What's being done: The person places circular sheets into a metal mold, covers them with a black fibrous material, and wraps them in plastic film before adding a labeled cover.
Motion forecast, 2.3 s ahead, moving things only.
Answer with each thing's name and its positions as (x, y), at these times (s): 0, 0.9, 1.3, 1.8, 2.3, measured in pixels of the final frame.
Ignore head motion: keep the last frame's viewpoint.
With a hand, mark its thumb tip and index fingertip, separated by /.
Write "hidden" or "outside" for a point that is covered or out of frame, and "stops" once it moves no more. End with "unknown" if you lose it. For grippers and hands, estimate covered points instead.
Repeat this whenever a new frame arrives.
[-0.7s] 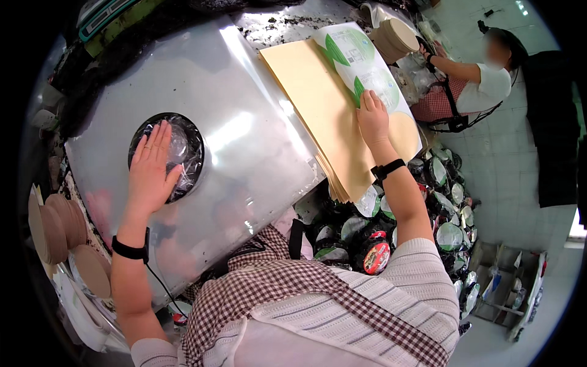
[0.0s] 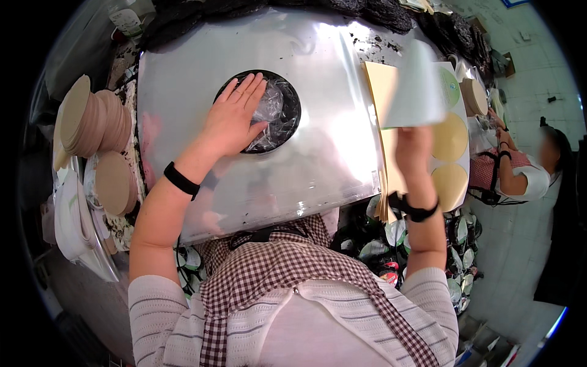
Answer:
metal ring mold: (258, 111) (253, 115) (349, 131) (309, 122) (321, 107)
plastic-wrapped black fibrous disc: (260, 112) (247, 107) (253, 112) hidden hidden
round green and white label: (415, 88) (249, 108) (254, 110) hidden hidden
left hand: (261, 119)/(268, 84) (277, 130)/(280, 91) (301, 156)/(306, 133) (192, 314)/(193, 303) (196, 192)/(192, 186)
right hand: (404, 121)/(414, 97) (282, 118)/(271, 92) (378, 130)/(382, 127) (348, 109)/(343, 98) (326, 148)/(332, 143)

